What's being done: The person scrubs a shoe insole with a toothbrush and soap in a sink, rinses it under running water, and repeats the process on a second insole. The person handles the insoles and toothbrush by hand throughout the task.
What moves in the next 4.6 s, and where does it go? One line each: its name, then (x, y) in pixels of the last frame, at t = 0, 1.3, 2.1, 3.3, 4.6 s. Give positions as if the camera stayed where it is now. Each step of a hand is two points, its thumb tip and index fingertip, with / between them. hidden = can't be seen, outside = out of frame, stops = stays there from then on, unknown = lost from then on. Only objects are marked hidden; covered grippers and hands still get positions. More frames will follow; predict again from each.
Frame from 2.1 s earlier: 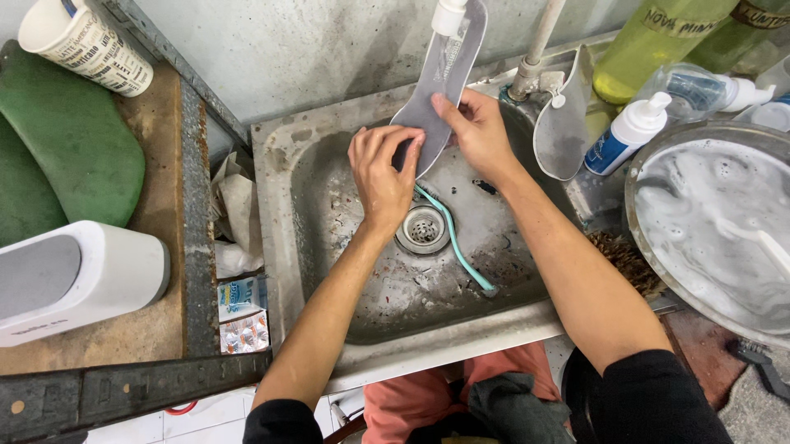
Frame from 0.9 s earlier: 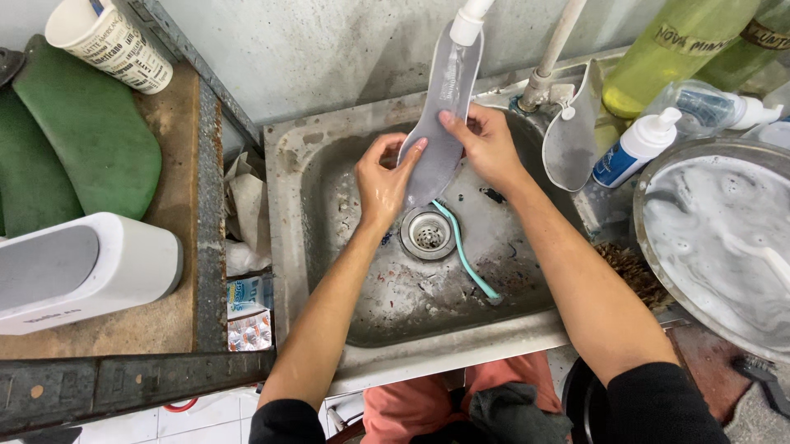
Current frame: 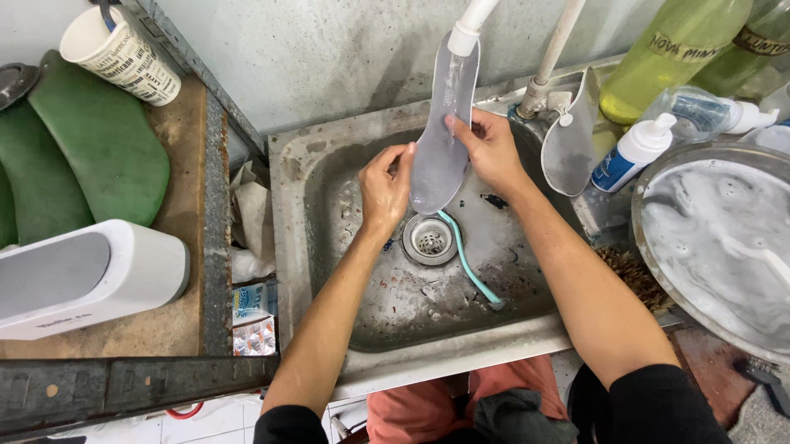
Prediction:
gray insole with printed logo: (446, 128) (447, 126) (418, 107) (414, 113) (409, 114)
left hand: (414, 147)/(416, 149) (391, 146)/(393, 146) (407, 141)/(412, 148) (414, 144)/(416, 161) (413, 143)/(418, 157)
right hand: (442, 118)/(446, 132) (446, 113)/(448, 128) (424, 148)/(440, 170) (458, 118)/(455, 128) (436, 136)/(447, 150)

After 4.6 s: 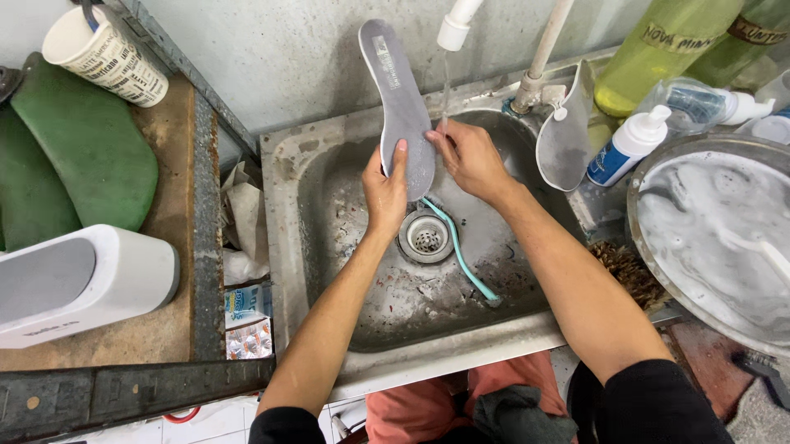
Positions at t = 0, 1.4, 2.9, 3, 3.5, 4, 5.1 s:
gray insole with printed logo: (401, 111) (459, 170) (424, 162) (425, 163) (427, 163) (445, 154) (437, 178)
left hand: (406, 141)/(411, 155) (446, 197)/(453, 195) (403, 154)/(405, 167) (400, 153)/(404, 160) (438, 156)/(427, 141) (446, 125)/(443, 129) (446, 105)/(447, 92)
right hand: (430, 133)/(441, 147) (456, 102)/(455, 102) (443, 116)/(432, 104) (424, 146)/(420, 112) (419, 199)/(417, 138) (427, 194)/(416, 163) (415, 190)/(412, 176)

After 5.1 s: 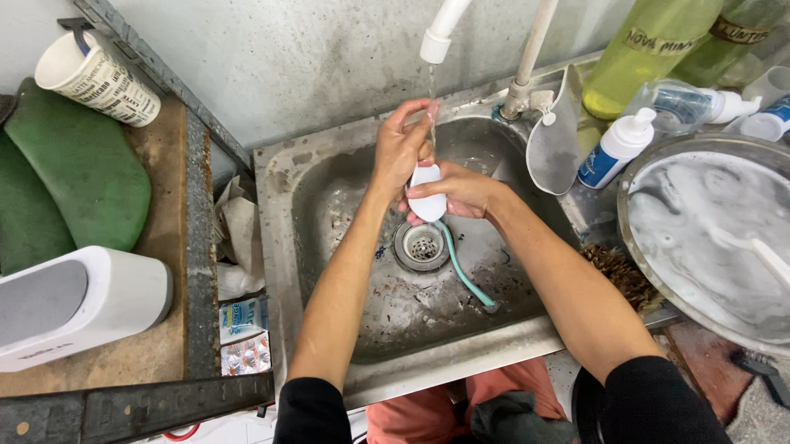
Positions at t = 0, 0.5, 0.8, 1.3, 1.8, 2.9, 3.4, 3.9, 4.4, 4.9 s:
gray insole with printed logo: (427, 187) (427, 171) (431, 166) (403, 173) (370, 184) (341, 220) (327, 210) (325, 207) (344, 202) (344, 202)
left hand: (433, 116)/(433, 104) (428, 107)/(434, 103) (430, 106)/(435, 107) (365, 123)/(387, 138) (347, 179)/(333, 163) (290, 154)/(317, 147) (270, 153)/(296, 143) (258, 159)/(282, 146) (281, 162)/(308, 148) (276, 166)/(304, 152)
right hand: (406, 201)/(403, 186) (404, 187)/(409, 184) (401, 183)/(412, 160) (390, 197)/(399, 157) (382, 189)/(381, 207) (365, 271)/(361, 259) (371, 270)/(360, 265) (361, 256)/(353, 251) (385, 172)/(378, 208) (383, 177)/(382, 214)

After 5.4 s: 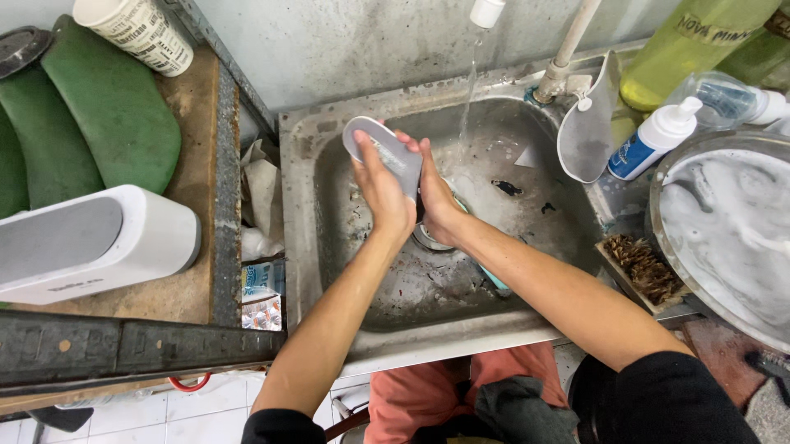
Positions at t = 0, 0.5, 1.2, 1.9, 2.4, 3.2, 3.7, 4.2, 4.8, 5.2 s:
gray insole with printed logo: (397, 166) (398, 159) (420, 165) (371, 159) (339, 164) outside outside outside hidden hidden
left hand: (355, 136)/(377, 122) (361, 131)/(376, 128) (405, 147)/(417, 131) (318, 121)/(334, 119) (282, 122)/(289, 120) (350, 129)/(368, 129) (377, 132)/(392, 136) (385, 139)/(399, 144) (427, 181)/(434, 177) (447, 203)/(455, 198)
right hand: (421, 136)/(399, 151) (430, 113)/(401, 152) (434, 129)/(412, 162) (375, 176)/(379, 179) (390, 157)/(393, 151) outside outside outside outside (568, 166)/(574, 169)

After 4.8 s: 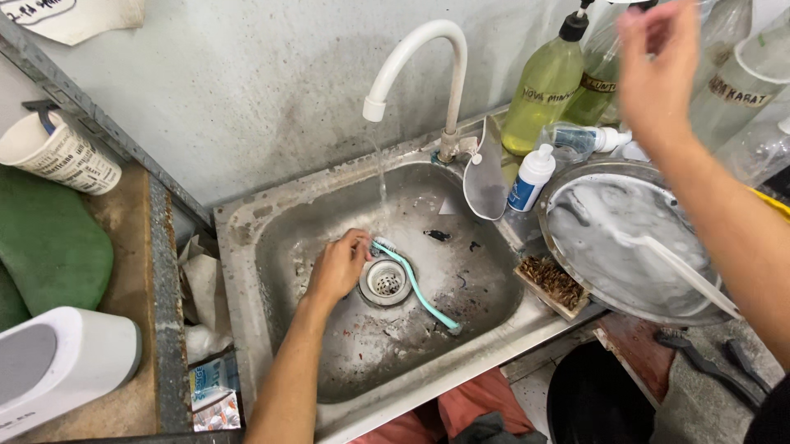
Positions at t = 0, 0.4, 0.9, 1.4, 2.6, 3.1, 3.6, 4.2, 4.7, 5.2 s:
gray insole with stained heel: (485, 175) (482, 166) (393, 225) (386, 239) (270, 184) (291, 184) (304, 189) (292, 171) (484, 154) (340, 157)
left hand: (365, 243)/(370, 238) (385, 258)/(392, 252) (408, 247)/(384, 208) (370, 233)/(363, 207) (284, 202)/(286, 193) (284, 197)/(300, 184) (289, 199)/(308, 186) (333, 205)/(315, 193) (473, 210)/(453, 176) (396, 195)/(386, 189)
right hand: (617, 26)/(628, 43) (476, 209)/(481, 210) (379, 241)/(389, 235) (379, 214)/(378, 216) (394, 189)/(402, 199) (484, 134)/(483, 113) (454, 134)/(456, 98) (449, 134)/(453, 120) (418, 162)/(422, 142) (399, 208)/(383, 194)

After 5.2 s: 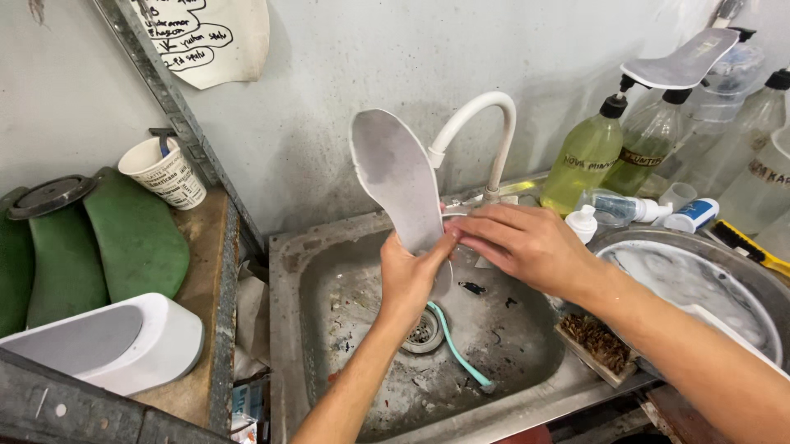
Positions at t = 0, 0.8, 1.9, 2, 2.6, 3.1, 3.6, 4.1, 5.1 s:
gray insole with stained heel: (405, 197) (340, 240) (383, 275) (392, 280) (411, 307) (404, 298) (378, 292) (365, 287) (366, 306)
white foam pump bottle with blue label: (578, 229) (578, 229) (575, 177) (523, 221) (450, 233) (441, 286) (425, 331) (489, 254) hidden
left hand: (459, 229)/(448, 224) (356, 248)/(368, 236) (373, 269)/(406, 254) (393, 277)/(399, 253) (408, 295)/(426, 274) (375, 277)/(404, 261) (353, 274)/(376, 259) (343, 275)/(366, 263) (364, 307)/(345, 289)
right hand: (461, 240)/(449, 226) (568, 200)/(569, 189) (592, 133)/(574, 99) (500, 207)/(517, 132) (452, 249)/(435, 215) (439, 303)/(420, 270) (437, 346)/(406, 319) (471, 255)/(486, 220) (498, 229)/(507, 200)

